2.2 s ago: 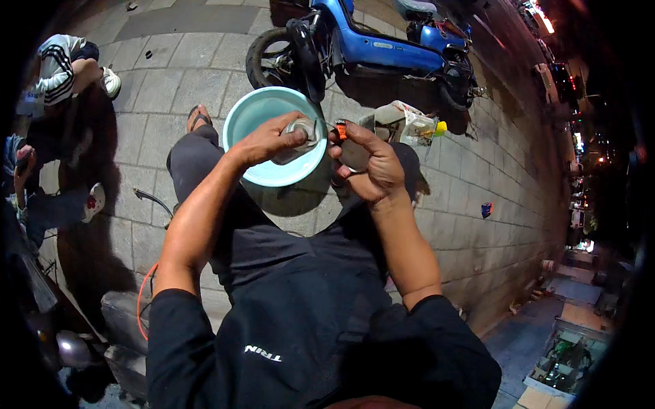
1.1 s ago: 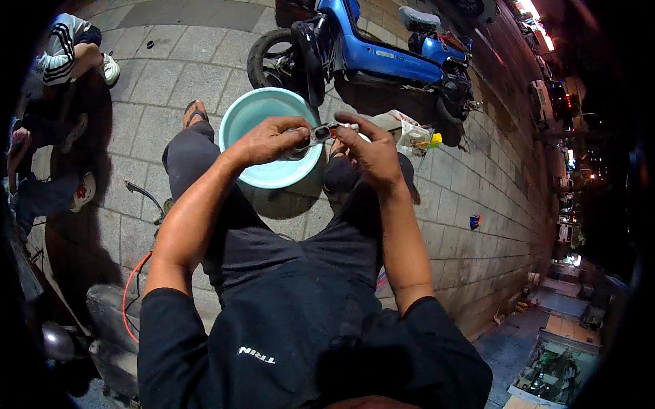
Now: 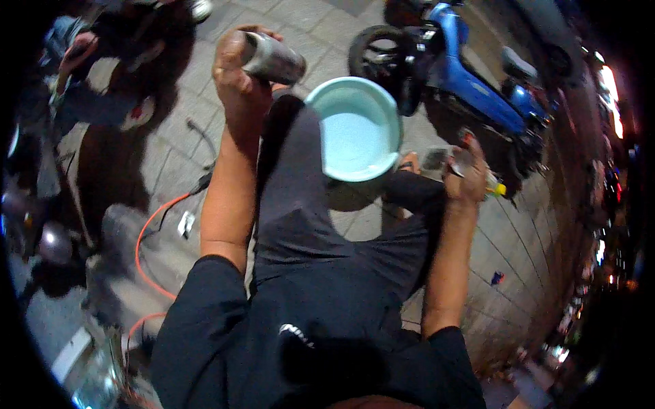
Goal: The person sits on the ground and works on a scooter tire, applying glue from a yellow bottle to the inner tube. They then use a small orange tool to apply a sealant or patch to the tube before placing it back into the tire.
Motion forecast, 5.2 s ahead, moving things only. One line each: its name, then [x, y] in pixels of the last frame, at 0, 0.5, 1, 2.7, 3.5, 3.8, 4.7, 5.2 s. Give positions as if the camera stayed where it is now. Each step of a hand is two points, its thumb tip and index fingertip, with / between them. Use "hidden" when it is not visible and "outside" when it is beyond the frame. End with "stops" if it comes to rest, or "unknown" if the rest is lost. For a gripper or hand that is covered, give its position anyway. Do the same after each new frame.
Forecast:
small metal can: [271, 58] [247, 151] [260, 171] [260, 171] hidden hidden hidden hidden
round metal can lid: [461, 164] [449, 152] [429, 142] hidden hidden hidden [348, 210] [348, 210]
small orange glue tube: [467, 139] [451, 133] [427, 124] [387, 169] [356, 210] [367, 195] [425, 113] [427, 107]
left hand: [256, 49]/[266, 36] [262, 149]/[248, 150] [263, 174]/[251, 169] [240, 134]/[243, 137] [244, 158]/[249, 162] [240, 162]/[246, 166] [416, 107]/[415, 104] [424, 101]/[418, 101]
right hand: [473, 142]/[468, 138] [460, 134]/[452, 132] [434, 122]/[430, 121] [381, 167]/[382, 165] [349, 214]/[354, 211] [352, 212]/[355, 213] [427, 116]/[420, 110] [428, 110]/[422, 112]

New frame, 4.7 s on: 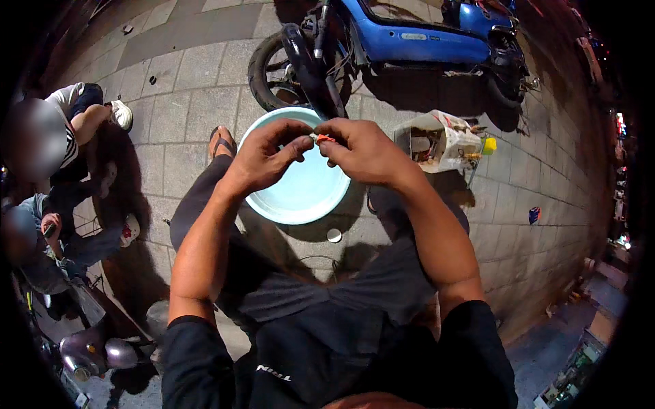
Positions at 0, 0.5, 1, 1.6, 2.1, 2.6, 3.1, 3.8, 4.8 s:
small orange glue tube: [323, 138] [318, 131] [307, 111] [317, 109] [391, 42] [393, 43] [371, 56] [333, 60] [343, 65]
black rubber inner tube: [309, 74] [309, 74] [309, 74] [309, 74] [309, 74] [303, 65] [323, 59] [316, 57] [330, 62]
tiny white glue cap: [312, 136] hidden hidden hidden [298, 117] hidden hidden hidden hidden
left hand: [305, 141]/[308, 132] [307, 131]/[305, 131] [297, 101]/[301, 117] [303, 103]/[306, 119] [285, 98]/[300, 107] [334, 99]/[322, 93] [353, 96]/[328, 82] [338, 94]/[312, 55] [340, 94]/[328, 59]
right hand: [324, 143]/[318, 136] [319, 138]/[319, 139] [321, 120]/[320, 111] [325, 113]/[325, 105] [388, 49]/[387, 47] [394, 46]/[390, 48] [369, 58]/[369, 60] [330, 59]/[334, 64] [340, 62]/[346, 69]

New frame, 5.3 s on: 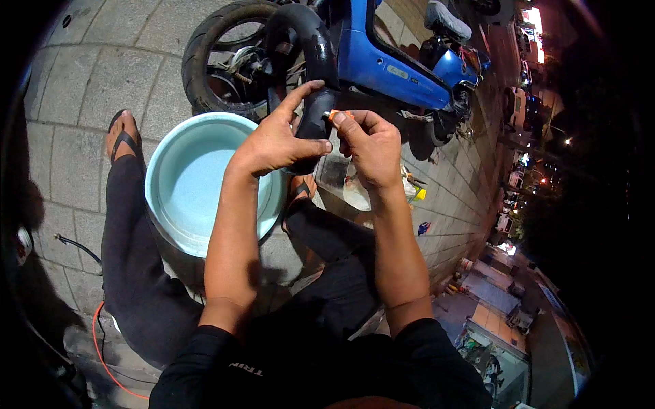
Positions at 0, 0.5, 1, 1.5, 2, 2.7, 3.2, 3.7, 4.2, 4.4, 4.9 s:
small orange glue tube: [337, 116] [338, 115] [337, 115] [338, 123] [338, 153] [339, 147] [334, 133] [342, 142] [335, 147] [325, 136] [329, 128]
left hand: [331, 153]/[322, 88] [329, 152]/[325, 87] [328, 152]/[324, 89] [328, 151]/[322, 87] [324, 150]/[320, 84] [321, 153]/[321, 88] [317, 157]/[320, 92] [321, 154]/[321, 88] [317, 157]/[320, 90] stops
right hand: [337, 114]/[336, 118] [339, 112]/[337, 118] [339, 112]/[338, 120] [338, 123]/[342, 129] [343, 156]/[347, 142] [334, 152]/[338, 136] [331, 141]/[332, 125] [336, 145]/[334, 131] [333, 150]/[332, 137] [329, 139]/[324, 120] [330, 130]/[327, 116]

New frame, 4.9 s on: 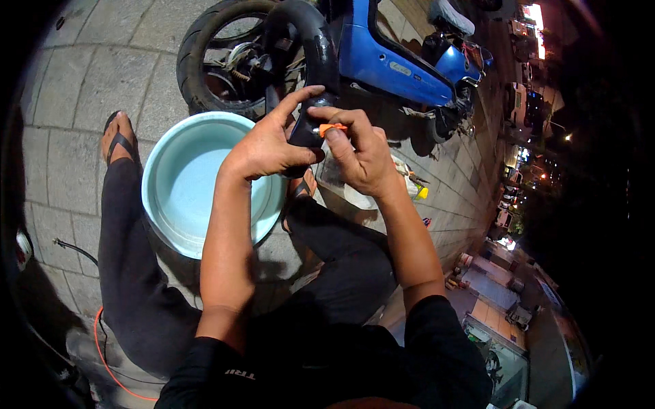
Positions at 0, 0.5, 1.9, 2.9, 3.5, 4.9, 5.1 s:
small orange glue tube: [331, 129] [348, 145] [326, 145] [335, 120] [335, 121] [334, 143] [332, 148]
right hand: [332, 131]/[329, 117] [344, 143]/[340, 129] [327, 147]/[321, 129] [333, 127]/[340, 122] [335, 127]/[342, 122] [333, 148]/[335, 134] [333, 150]/[330, 129]

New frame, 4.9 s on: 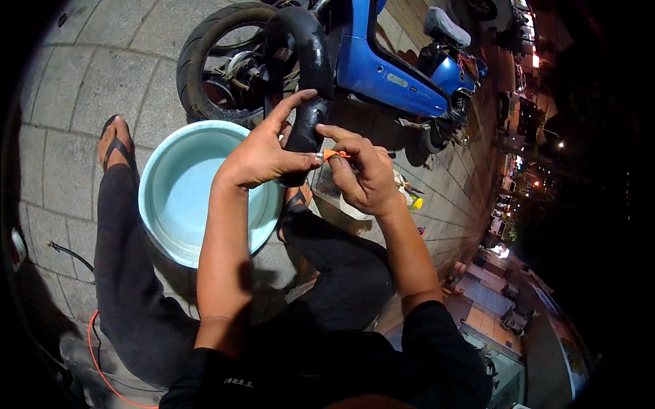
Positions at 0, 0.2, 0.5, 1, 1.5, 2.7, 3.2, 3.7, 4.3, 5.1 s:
small orange glue tube: [334, 155] [332, 160] [326, 162] [327, 146] [323, 148] [337, 152] [326, 147] [323, 136] [329, 154] [322, 156]
left hand: [319, 163]/[315, 95] [317, 167]/[315, 95] [316, 164]/[314, 95] [316, 164]/[312, 95] [308, 169]/[313, 98] [314, 167]/[306, 95] [311, 164]/[302, 95] [312, 167]/[308, 97] [311, 164]/[305, 95] [299, 166]/[290, 88]
right hand: [333, 161]/[335, 147] [332, 162]/[329, 142] [326, 165]/[321, 145] [330, 152]/[327, 138] [325, 147]/[323, 135] [333, 152]/[331, 135] [334, 152]/[328, 141] [322, 140]/[319, 123] [329, 158]/[327, 147] [322, 163]/[321, 148]

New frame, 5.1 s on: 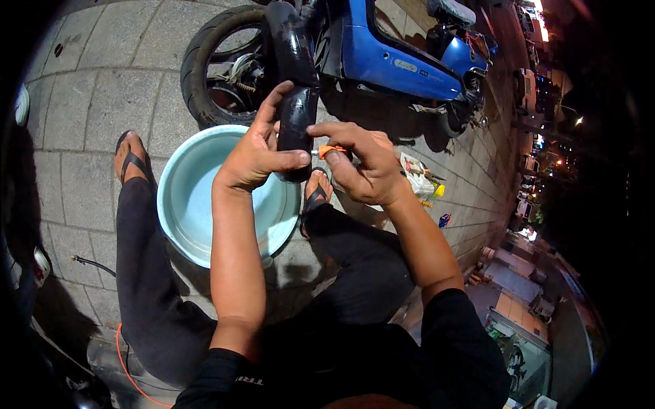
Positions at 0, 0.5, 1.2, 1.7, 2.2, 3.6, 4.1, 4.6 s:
small orange glue tube: [330, 151] [336, 152] [307, 155] [344, 153] [348, 133] [400, 214] [409, 191] [358, 222]
black rubber inner tube: [301, 87] [303, 87] [308, 89] [309, 86] [322, 94] [301, 93] stops
left hand: [308, 163]/[292, 85] [315, 162]/[300, 87] [318, 167]/[306, 87] [322, 160]/[298, 83] [330, 162]/[313, 91] [210, 144]/[211, 129] [209, 202]/[222, 189] [283, 180]/[297, 166]
right hand: [330, 158]/[327, 143] [335, 156]/[333, 146] [313, 164]/[311, 148] [344, 159]/[345, 148] [346, 140]/[350, 131] [407, 219]/[396, 212] [415, 197]/[398, 198] [361, 233]/[350, 218]

